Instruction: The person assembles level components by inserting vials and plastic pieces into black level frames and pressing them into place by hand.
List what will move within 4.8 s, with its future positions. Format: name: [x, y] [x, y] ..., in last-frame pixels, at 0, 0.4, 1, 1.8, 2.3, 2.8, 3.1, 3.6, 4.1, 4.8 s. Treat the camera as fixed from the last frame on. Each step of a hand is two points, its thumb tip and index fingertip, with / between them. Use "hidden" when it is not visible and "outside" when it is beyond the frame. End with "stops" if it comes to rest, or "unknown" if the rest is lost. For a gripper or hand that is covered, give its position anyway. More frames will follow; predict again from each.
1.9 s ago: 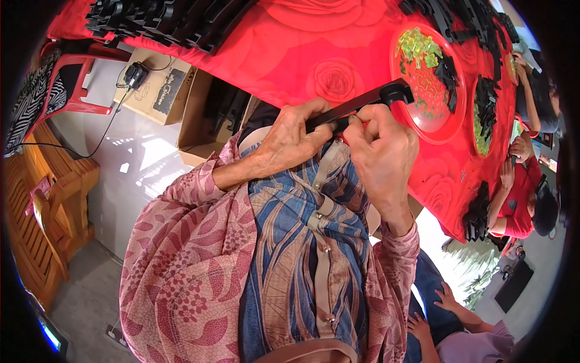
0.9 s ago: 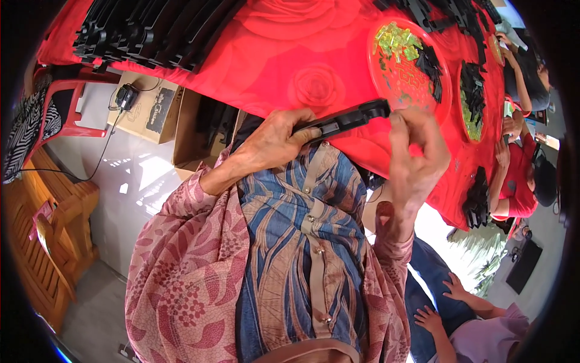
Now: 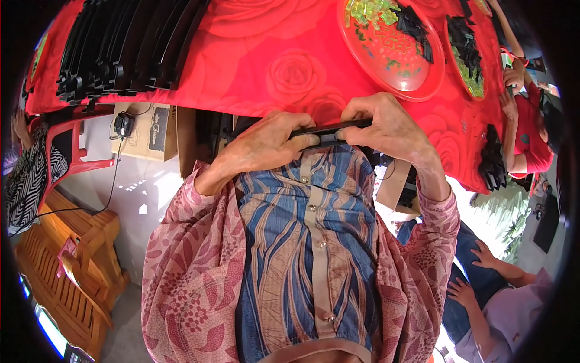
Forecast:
black level frame: [326, 130] [320, 133] [317, 136] [321, 131] [331, 113] [328, 106] [318, 113] [315, 107] [312, 107] [319, 68]
left hand: [313, 141]/[308, 138] [313, 141]/[302, 138] [304, 143]/[301, 135] [308, 136]/[309, 132] [327, 127]/[330, 96] [300, 108]/[305, 91] [299, 113]/[306, 99] [297, 115]/[304, 101] [297, 114]/[298, 100] [330, 118]/[312, 72]
right hand: [346, 139]/[352, 134] [341, 137]/[346, 131] [337, 143]/[342, 136] [343, 131]/[339, 122] [359, 103]/[351, 87] [362, 109]/[364, 97] [341, 123]/[349, 113] [332, 118]/[341, 110] [326, 115]/[337, 108] [328, 87]/[326, 74]

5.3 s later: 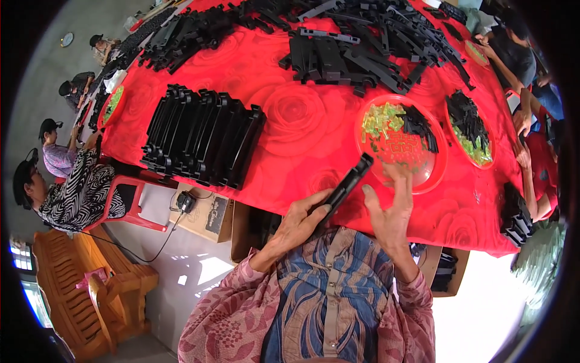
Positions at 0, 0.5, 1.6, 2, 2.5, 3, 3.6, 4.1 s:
black level frame: [341, 192] [341, 217] [330, 189] [325, 187] [328, 189] [330, 184] [329, 177] [328, 180]
left hand: [324, 205]/[331, 189] [326, 221]/[332, 200] [329, 192]/[323, 181] [332, 194]/[328, 185] [337, 193]/[328, 183] [335, 188]/[330, 176] [335, 191]/[311, 161] [328, 187]/[326, 169]
right hand: [367, 190]/[385, 166] [362, 218]/[361, 205] [352, 198]/[352, 187] [351, 203]/[354, 192] [353, 203]/[354, 196] [357, 203]/[351, 190] [342, 205]/[344, 191] [338, 202]/[345, 185]

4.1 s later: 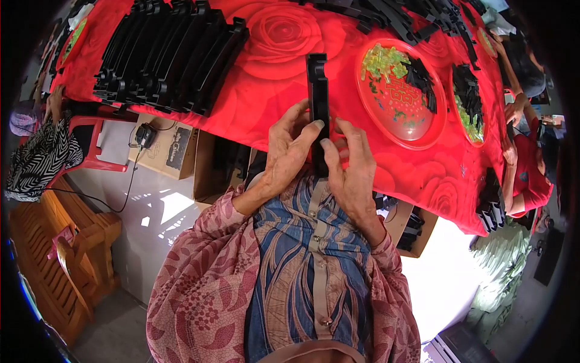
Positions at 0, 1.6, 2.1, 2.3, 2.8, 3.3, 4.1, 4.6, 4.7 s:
black level frame: [319, 113] [337, 135] [337, 136] [335, 134] [330, 131] [331, 132] [335, 135] [335, 138] [327, 138]
left hand: [319, 122]/[316, 101] [328, 150]/[330, 129] [327, 156]/[331, 129] [323, 159]/[331, 130] [324, 138]/[329, 124] [323, 139]/[327, 121] [330, 142]/[333, 124] [328, 141]/[326, 119] [322, 141]/[321, 124]
right hand: [329, 142]/[339, 123] [341, 146]/[340, 141] [342, 145]/[346, 145] [340, 142]/[346, 143] [323, 158]/[334, 148] [322, 157]/[333, 156] [326, 160]/[331, 159] [328, 159]/[333, 158] [335, 156]/[339, 154]

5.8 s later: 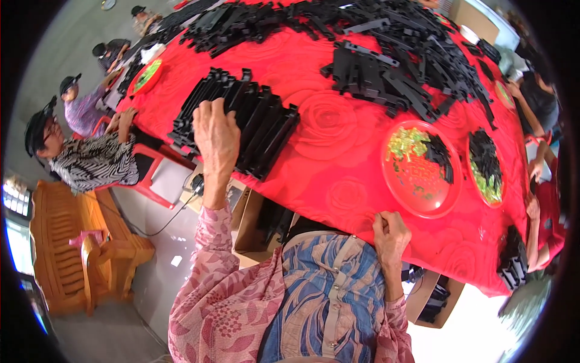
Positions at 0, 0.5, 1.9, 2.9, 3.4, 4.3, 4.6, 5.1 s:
black level frame: hidden hidden [354, 112] [360, 210] [351, 197] [349, 199] [355, 204] [355, 210]
yellow-green level vial: hidden hidden hidden hidden hidden [404, 167] [383, 201] [358, 212]
left hand: [230, 114]/[222, 102] [249, 106]/[238, 93] [333, 133]/[343, 118] [312, 173]/[349, 199] [338, 192]/[351, 184] [337, 190]/[352, 184] [346, 194]/[365, 194] [346, 201]/[361, 201]
right hand: [380, 216]/[383, 216] [378, 217]/[382, 217] [378, 217]/[382, 218] [397, 215]/[398, 205] [381, 222]/[378, 218] [411, 171]/[411, 166] [393, 199]/[393, 192] [365, 209]/[366, 206]

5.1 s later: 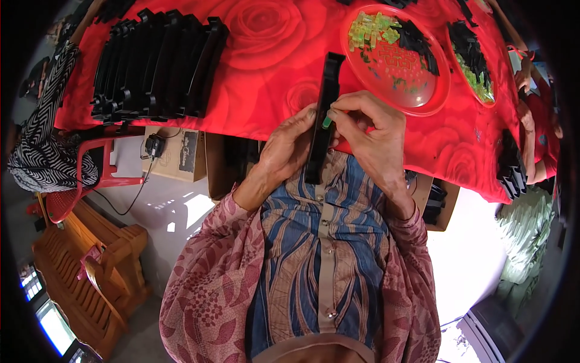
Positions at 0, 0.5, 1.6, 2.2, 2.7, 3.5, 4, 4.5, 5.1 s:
black level frame: [324, 118] [325, 118] [325, 117] [321, 110] [317, 107] [312, 115] [315, 117] [316, 118] [314, 123]
yellow-green level vial: [327, 121] [322, 122] hidden hidden hidden [324, 132] [325, 132] [328, 130] [313, 126]
left hand: [308, 110]/[329, 106] [310, 111]/[327, 103] [312, 113]/[329, 101] [309, 109]/[325, 96] [308, 114]/[322, 94] [320, 137]/[322, 112] [306, 120]/[309, 95] [303, 114]/[311, 99] [280, 99]/[302, 96]
right hand: [336, 115]/[336, 111] [328, 118]/[332, 113] [331, 126]/[325, 106] [325, 127]/[324, 96] [330, 126]/[338, 105] [328, 134]/[333, 123] [326, 136]/[338, 130] [328, 136]/[338, 125] [334, 151]/[343, 127]

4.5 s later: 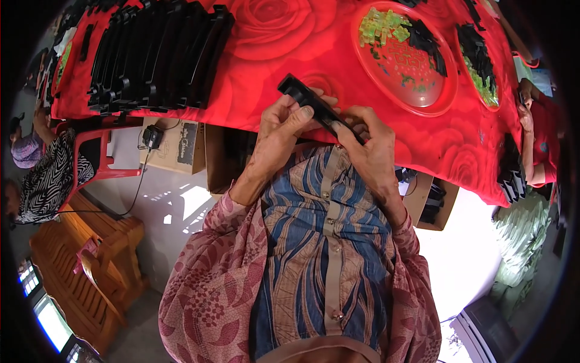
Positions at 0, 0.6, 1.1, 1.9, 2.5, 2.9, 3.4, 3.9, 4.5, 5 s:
black level frame: [323, 113] [322, 118] [322, 118] [358, 140] [330, 154] [324, 154] [325, 155] [333, 151] [346, 120] [336, 125]
yellow-green level vial: [335, 125] [321, 121] [322, 119] [350, 143] hidden hidden hidden hidden [350, 123] [342, 128]
left hand: [310, 108]/[319, 92] [287, 91]/[308, 89] [289, 101]/[303, 91] [332, 150]/[338, 137] [312, 160]/[319, 146] [306, 160]/[313, 149] [305, 159]/[315, 148] [313, 152]/[320, 144] [319, 131]/[334, 88] [317, 132]/[323, 108]
right hand: [334, 132]/[344, 121] [342, 147]/[352, 123] [348, 142]/[366, 111] [385, 125]/[388, 111] [337, 165]/[344, 149] [332, 166]/[337, 151] [334, 166]/[337, 151] [338, 162]/[343, 147] [367, 132]/[366, 118] [352, 132]/[357, 119]

